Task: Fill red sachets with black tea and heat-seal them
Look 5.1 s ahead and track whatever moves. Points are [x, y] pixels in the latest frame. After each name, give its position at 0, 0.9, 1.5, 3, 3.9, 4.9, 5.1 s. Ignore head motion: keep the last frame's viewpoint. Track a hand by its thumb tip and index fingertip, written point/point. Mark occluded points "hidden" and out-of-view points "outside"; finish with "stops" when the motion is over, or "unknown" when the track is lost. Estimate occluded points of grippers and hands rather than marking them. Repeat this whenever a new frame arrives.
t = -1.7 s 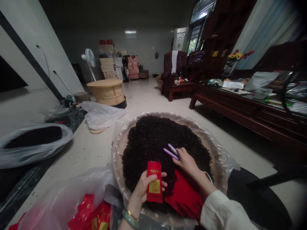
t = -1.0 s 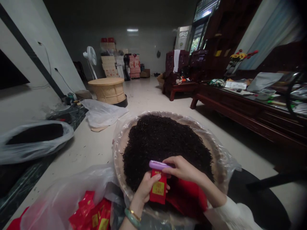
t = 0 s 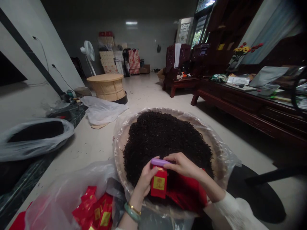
purple heat sealer: [163, 164] [161, 165] [161, 164] [167, 156] [174, 150] [182, 150] [182, 150]
red sachet with gold label: [159, 183] [158, 185] [157, 185] [156, 190] hidden hidden hidden
red sachet with gold label: hidden hidden hidden hidden hidden [192, 187] [192, 194]
left hand: [159, 167]/[161, 161] [157, 161]/[159, 160] [156, 161]/[159, 160] [150, 163]/[166, 172] [115, 166]/[120, 165] [177, 189]/[176, 180] [186, 195]/[187, 178]
right hand: [162, 165]/[162, 167] [157, 163]/[159, 167] [157, 163]/[157, 166] [152, 164]/[157, 170] [178, 159]/[176, 147] [217, 189]/[209, 185] [210, 186]/[200, 183]

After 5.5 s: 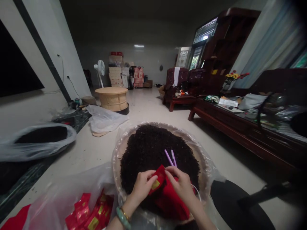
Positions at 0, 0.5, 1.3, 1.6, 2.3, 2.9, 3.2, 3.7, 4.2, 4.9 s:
red sachet with gold label: [157, 180] [148, 181] [147, 166] [147, 168] [137, 173] [130, 171] [132, 172] [135, 170] [146, 161] [144, 164]
left hand: [157, 176]/[162, 174] [152, 171]/[154, 176] [149, 170]/[149, 161] [146, 176]/[148, 162] [135, 163]/[142, 169] [127, 162]/[134, 167] [129, 162]/[136, 161] [134, 168]/[132, 160] [145, 165]/[147, 159] [145, 167]/[147, 160]
right hand: [166, 172]/[164, 172] [155, 174]/[155, 177] [146, 163]/[144, 174] [147, 159]/[142, 170] [141, 150]/[141, 155] [129, 162]/[128, 159] [129, 163]/[128, 163] [134, 161]/[132, 160] unknown

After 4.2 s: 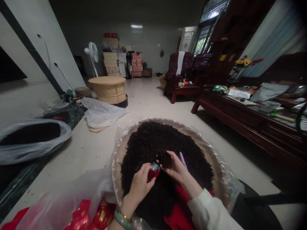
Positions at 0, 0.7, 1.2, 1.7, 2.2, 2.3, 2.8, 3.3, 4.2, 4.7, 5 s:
red sachet with gold label: [153, 172] [151, 176] [151, 178] [149, 176] [147, 173] [146, 173] [148, 174] [147, 174] [155, 184] stops
left hand: [152, 177]/[154, 170] [153, 179]/[155, 170] [149, 181]/[153, 171] [146, 181]/[146, 165] [142, 172]/[144, 172] [141, 171]/[143, 170] [143, 171]/[146, 172] [143, 170]/[145, 170] [164, 196]/[160, 181] [162, 201]/[161, 182] [161, 197]/[160, 177]

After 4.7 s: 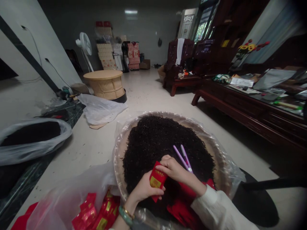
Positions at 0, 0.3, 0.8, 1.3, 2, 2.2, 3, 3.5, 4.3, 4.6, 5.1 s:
purple heat sealer: [184, 160] [184, 160] [184, 160] [184, 160] [184, 160] [184, 160] [184, 160] [182, 155] [165, 173] stops
red sachet with gold label: [157, 180] [157, 178] [156, 178] [156, 182] [161, 188] [162, 182] [148, 180] [154, 183] [157, 190] [158, 189] [160, 192]
left hand: [164, 193]/[162, 175] [163, 189]/[162, 170] [163, 186]/[162, 177] [165, 180]/[162, 177] [171, 194]/[167, 191] [169, 200]/[167, 193] [157, 175]/[154, 172] [161, 180]/[159, 173] [168, 183]/[165, 181] [169, 185]/[167, 181] [164, 177]/[163, 172]

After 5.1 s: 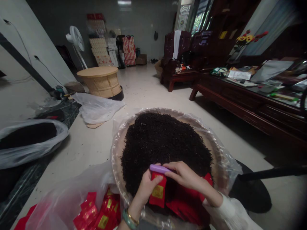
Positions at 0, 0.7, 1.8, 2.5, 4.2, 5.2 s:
purple heat sealer: [162, 169] [163, 169] [168, 168] [173, 155] [174, 167] [174, 167]
red sachet with gold label: [158, 189] [158, 192] [157, 189] [158, 188] [91, 207] [91, 207]
red sachet with gold label: hidden hidden hidden hidden [219, 173] [160, 179]
left hand: [162, 175]/[161, 169] [157, 166]/[159, 166] [149, 163]/[167, 180] [154, 164]/[165, 173] [120, 160]/[122, 162] [161, 174]/[163, 164]
right hand: [163, 172]/[161, 174] [159, 171]/[157, 170] [163, 166]/[166, 174] [166, 163]/[167, 161] [226, 166]/[221, 161] [163, 169]/[157, 161]

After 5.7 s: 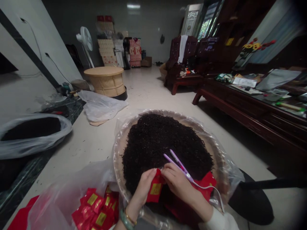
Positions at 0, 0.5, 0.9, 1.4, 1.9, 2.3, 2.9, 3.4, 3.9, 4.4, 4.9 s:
red sachet with gold label: [156, 187] [161, 181] [159, 173] [156, 178] [147, 173] [137, 169] [135, 166] [139, 165] [144, 166] [153, 167] [154, 166]
left hand: [156, 168]/[161, 172] [160, 175]/[162, 179] [157, 180]/[160, 166] [151, 180]/[156, 169] [146, 175]/[146, 166] [140, 170]/[136, 162] [138, 167]/[133, 159] [143, 167]/[138, 159] [148, 168]/[143, 159] [155, 169]/[152, 160] [156, 168]/[153, 160]
right hand: [165, 174]/[159, 178] [157, 192]/[158, 189] [158, 171]/[154, 180] [156, 171]/[149, 180] [169, 168]/[164, 166] [154, 166]/[156, 148] [136, 185]/[127, 168] [144, 166]/[143, 153] [157, 152]/[157, 150] [181, 145]/[170, 148] [175, 147]/[157, 149]

